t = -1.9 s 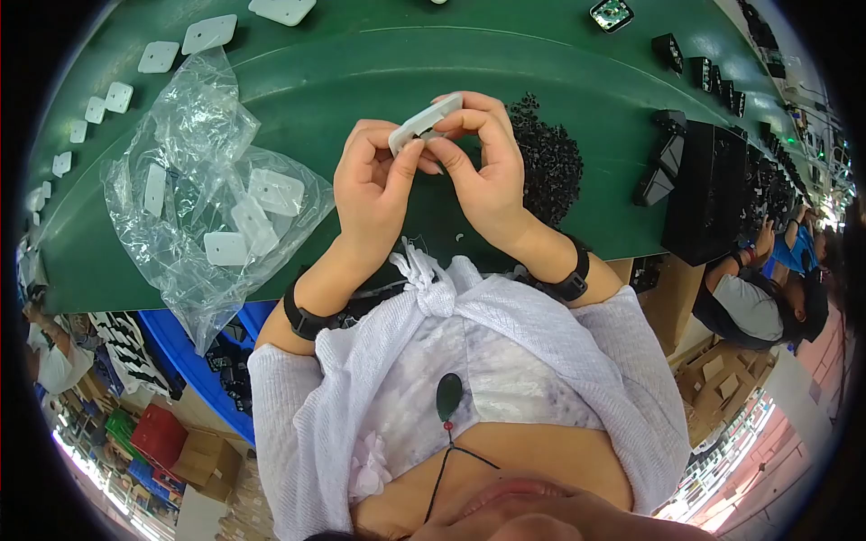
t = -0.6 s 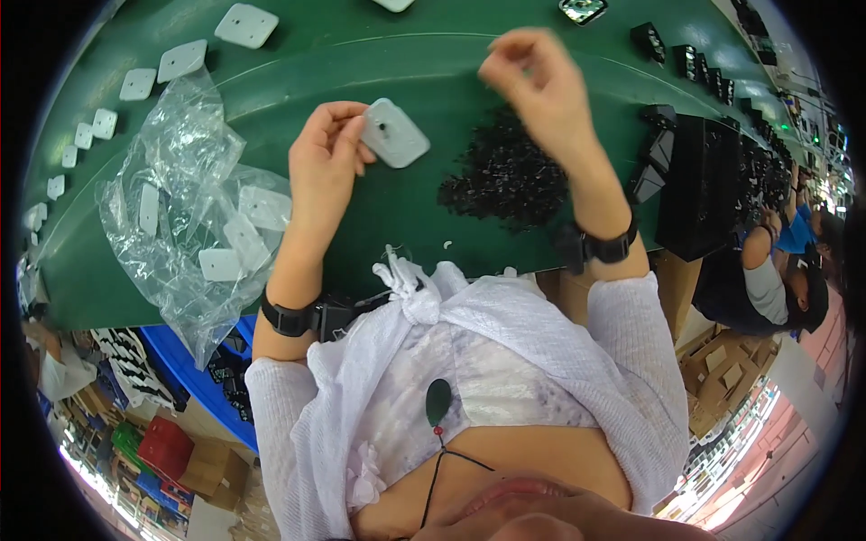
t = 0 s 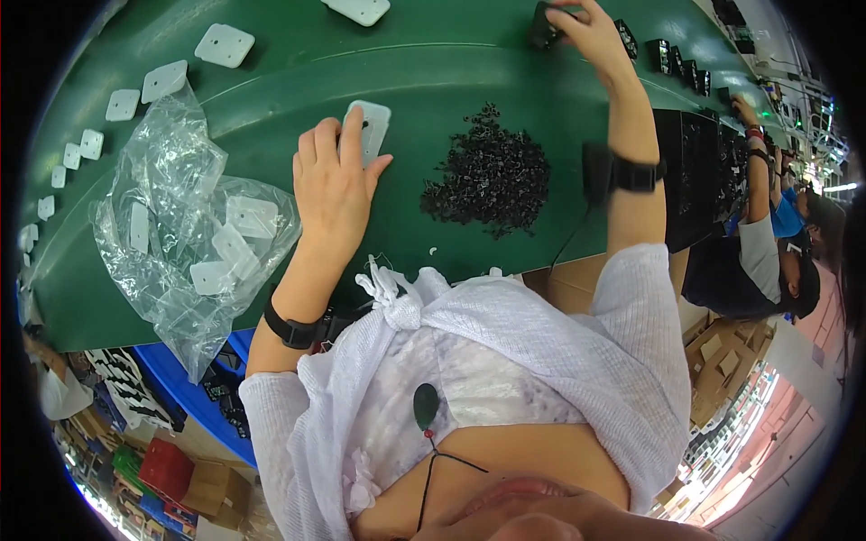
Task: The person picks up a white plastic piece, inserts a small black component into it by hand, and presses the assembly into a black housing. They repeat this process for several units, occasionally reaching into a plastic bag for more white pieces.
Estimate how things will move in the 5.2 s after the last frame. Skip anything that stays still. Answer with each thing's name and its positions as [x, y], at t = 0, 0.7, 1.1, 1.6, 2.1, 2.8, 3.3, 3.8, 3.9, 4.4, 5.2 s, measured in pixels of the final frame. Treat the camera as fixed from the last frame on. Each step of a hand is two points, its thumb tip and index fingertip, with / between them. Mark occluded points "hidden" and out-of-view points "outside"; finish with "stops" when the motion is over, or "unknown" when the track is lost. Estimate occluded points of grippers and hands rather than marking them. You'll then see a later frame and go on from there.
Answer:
white plastic cover: [368, 130] [379, 141] [373, 146] [367, 153] [365, 152] outside outside stops
white plastic cover: [139, 227] [139, 227] [139, 227] [139, 227] [139, 227] [143, 208] [127, 236] [345, 179] [369, 175] [391, 169] [392, 152]
black housing: [548, 26] [529, 77] [376, 143] [385, 131] [375, 104] outside outside stops
small black pin: [367, 124] [393, 130] hidden hidden hidden hidden hidden hidden hidden hidden hidden
left hand: [379, 158]/[357, 107] [367, 148]/[373, 102] [340, 157]/[363, 115] [363, 162]/[372, 117] [380, 153]/[379, 135] [152, 240]/[136, 218] [121, 251]/[118, 245] [325, 190]/[327, 169] [351, 189]/[348, 166] [376, 176]/[379, 157] [385, 160]/[387, 151]
right hand: [550, 5]/[549, 6] [533, 90]/[545, 58] [401, 147]/[383, 119] [410, 138]/[390, 112] [399, 133]/[389, 84] outside [510, 18]/[507, 3] [471, 114]/[473, 106] [468, 115]/[473, 108] [476, 109]/[493, 105] [406, 151]/[412, 143]

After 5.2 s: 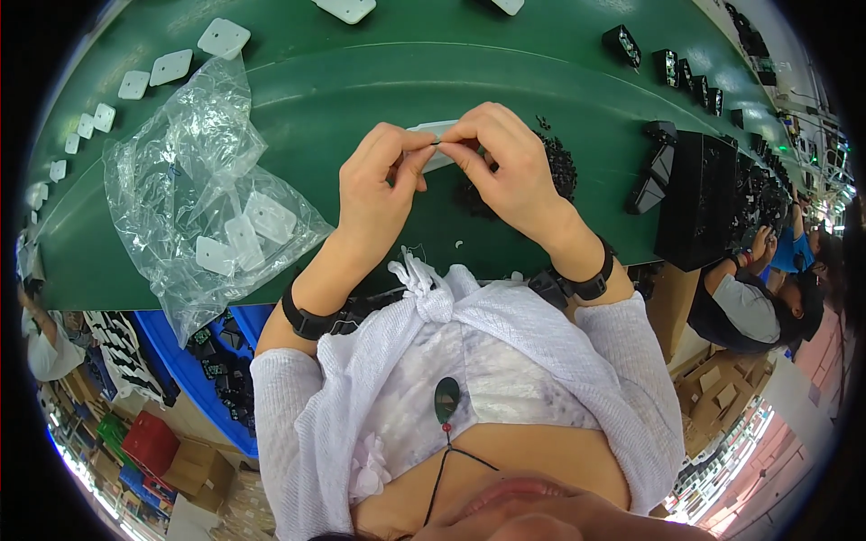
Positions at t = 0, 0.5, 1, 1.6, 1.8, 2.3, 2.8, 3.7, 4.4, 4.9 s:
white plastic cover: [433, 142] [429, 127] [424, 128] [436, 151] [380, 139] [367, 129] [407, 121] hidden hidden [417, 106]
black housing: [660, 133] [660, 133] [660, 133] [660, 133] [660, 133] [657, 141] [499, 78] [400, 125] [415, 115] [409, 73]
small black pin: [437, 139] [425, 141] [415, 143] [417, 156] [365, 134] [356, 122] [408, 120] hidden hidden hidden
left hand: [425, 149]/[429, 141] [419, 151]/[417, 137] [415, 149]/[410, 147] [398, 163]/[411, 153] [340, 122]/[349, 113] [380, 140]/[339, 95] [376, 144]/[386, 100] [361, 148]/[379, 102] [387, 138]/[385, 96] [397, 158]/[391, 127]
right hand: [448, 143]/[454, 135] [444, 144]/[454, 137] [426, 143]/[436, 139] [429, 160]/[447, 139] [516, 137]/[541, 112] [634, 145]/[662, 132] [507, 77]/[507, 45] [430, 132]/[397, 102] [429, 121]/[406, 87] [441, 91]/[436, 43]

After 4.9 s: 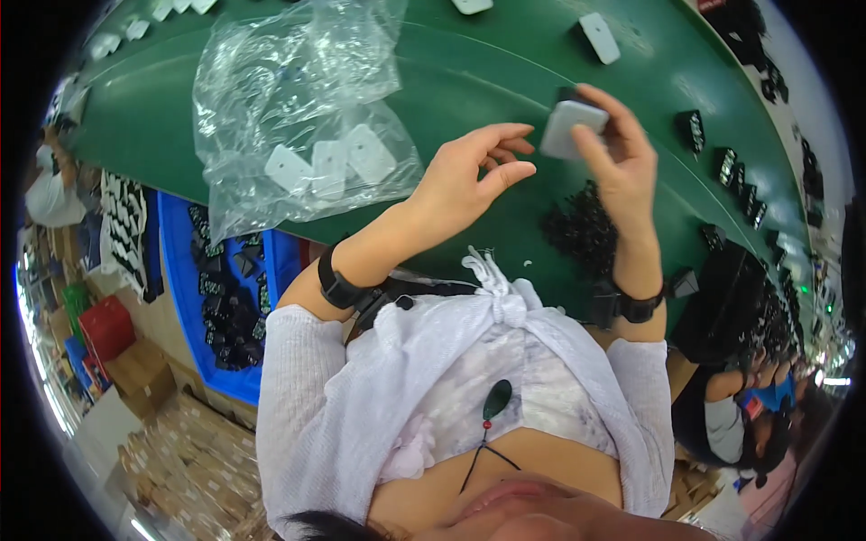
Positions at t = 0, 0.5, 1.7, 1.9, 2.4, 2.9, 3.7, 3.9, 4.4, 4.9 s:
white plastic cover: [574, 131] [651, 96] [672, 101] stops
white plastic cover: [288, 169] [289, 172] [301, 98] [462, 127] [542, 168] [553, 193] [530, 198] [528, 195] [530, 188] [520, 191]
black housing: [571, 101] [641, 88] [659, 103] stops
left hand: [521, 163]/[523, 135] [282, 156]/[261, 163] [280, 110]/[287, 87] [438, 134]/[434, 111] [528, 160]/[549, 156] [541, 188]/[556, 183] [517, 205]/[526, 181] [512, 205]/[521, 191] [513, 204]/[521, 194] [508, 200]/[509, 197]
right hand: [577, 127]/[587, 86] [657, 86]/[649, 69] [606, 176]/[614, 170] [598, 213]/[611, 201] [599, 202]/[608, 205] [566, 193]/[565, 197] [539, 216]/[547, 215] [542, 218]/[550, 216] [531, 211]/[539, 209] [537, 209]/[555, 203]

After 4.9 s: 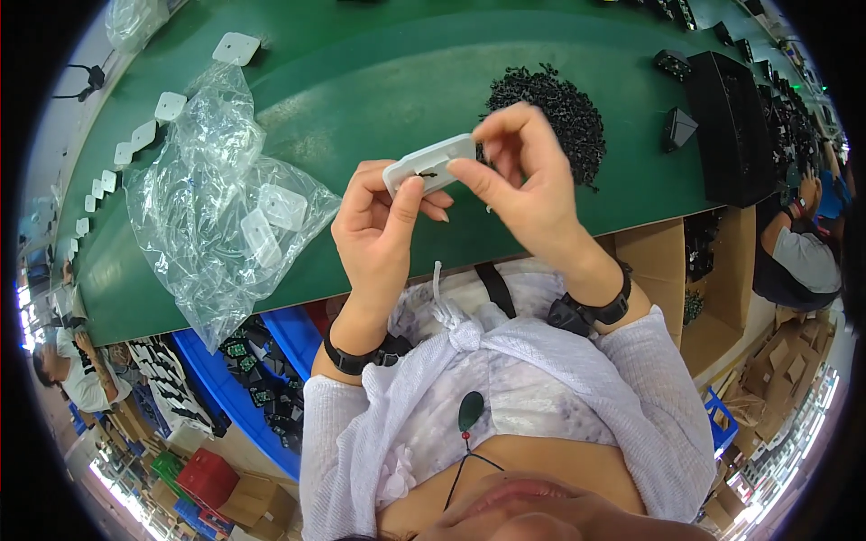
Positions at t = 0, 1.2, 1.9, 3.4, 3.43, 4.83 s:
white plastic cover: [429, 165] [407, 148] hidden outside outside outside
white plastic cover: [260, 238] [260, 238] [260, 238] [260, 238] [260, 238] [475, 117]
black housing: hidden [484, 30] [399, 127] outside outside outside
small black pin: [426, 173] [400, 145] hidden hidden hidden hidden
left hand: [418, 182]/[418, 178] [426, 171]/[383, 115] [348, 155]/[361, 108] [204, 260]/[189, 238] [195, 264]/[183, 244] [437, 120]/[457, 106]
right hand: [453, 171]/[469, 152] [496, 29]/outside [438, 125]/[396, 101] outside outside [589, 124]/[594, 116]

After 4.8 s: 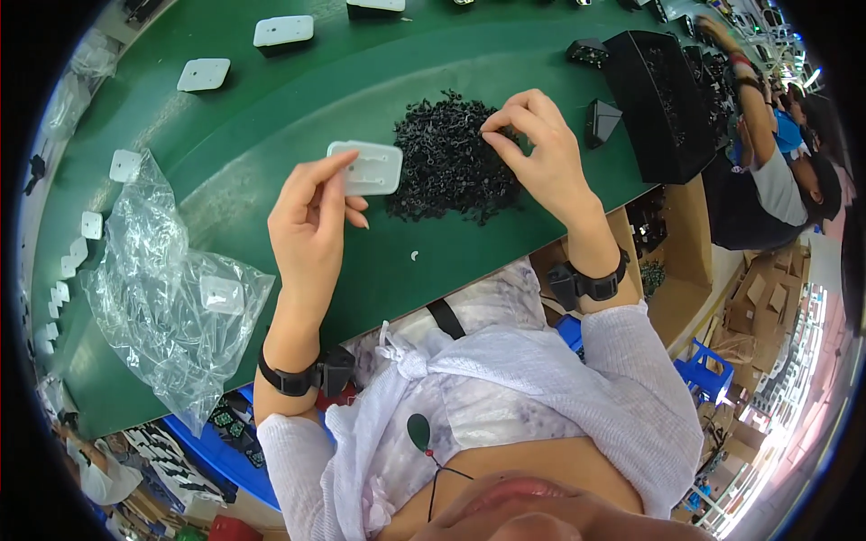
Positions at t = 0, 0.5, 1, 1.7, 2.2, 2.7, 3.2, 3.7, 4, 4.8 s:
white plastic cover: [365, 168] [357, 180] [348, 155] [351, 163] [374, 163] [306, 188] [319, 173] [317, 192] [318, 188] [321, 176]
black housing: outside outside outside outside outside outside [439, 54] [297, 181] [299, 182] [289, 153]
small black pin: hidden [360, 171] [352, 170] [357, 170] [357, 166] [339, 166] [325, 167] hidden hidden hidden
left hand: [338, 174]/[353, 155] [360, 186]/[358, 161] [347, 180]/[344, 164] [347, 176]/[346, 176] [326, 173]/[337, 148] [292, 170]/[263, 160] [307, 204]/[291, 159] [284, 204]/[284, 157] [292, 217]/[305, 167] [324, 193]/[334, 173]
right hand: [494, 132]/[497, 123] [380, 171]/[378, 161] [375, 173]/[377, 164] [370, 155]/[387, 126] [377, 169]/[390, 146] outside [452, 58]/[448, 23] [355, 163]/[315, 138] [356, 172]/[316, 150] [330, 173]/[307, 126]

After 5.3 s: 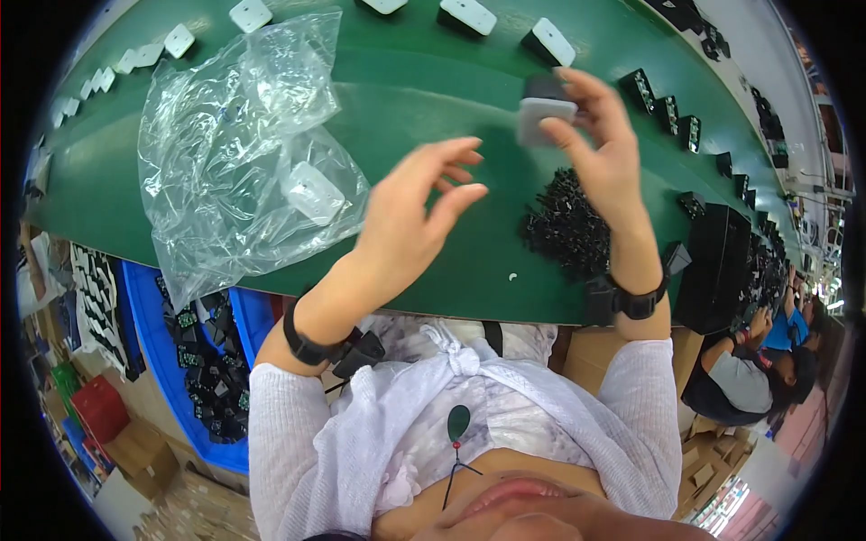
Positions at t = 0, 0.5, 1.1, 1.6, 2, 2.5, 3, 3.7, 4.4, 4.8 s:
white plastic cover: [545, 122] [600, 77] [571, 69] stops
white plastic cover: [314, 193] [314, 193] [324, 183] [221, 122] [479, 171] [544, 192] [512, 154] [524, 148] [519, 154] [527, 164]
black housing: [545, 92] [584, 70] [561, 80] stops
small black pin: hidden hidden hidden hidden hidden [587, 183] [509, 157] [513, 162] [508, 166] [506, 168]
clear plastic bag: [244, 162] [244, 162] [262, 150] [263, 137] stops
left hand: [460, 180]/[461, 146] [266, 208]/[260, 185] [316, 194]/[292, 157] [189, 147]/[175, 135] [409, 157]/[411, 129] [514, 186]/[526, 178] [500, 168]/[504, 155] [501, 167]/[502, 149] [500, 166]/[497, 162] [494, 166]/[499, 164]
right hand: [545, 124]/[558, 75] [593, 69]/[589, 50] [646, 78]/[648, 62] [637, 218]/[639, 207] [602, 217]/[608, 214] [594, 189]/[596, 187] [524, 168]/[527, 162] [524, 172]/[536, 168] [528, 170]/[547, 158] [512, 179]/[535, 169]

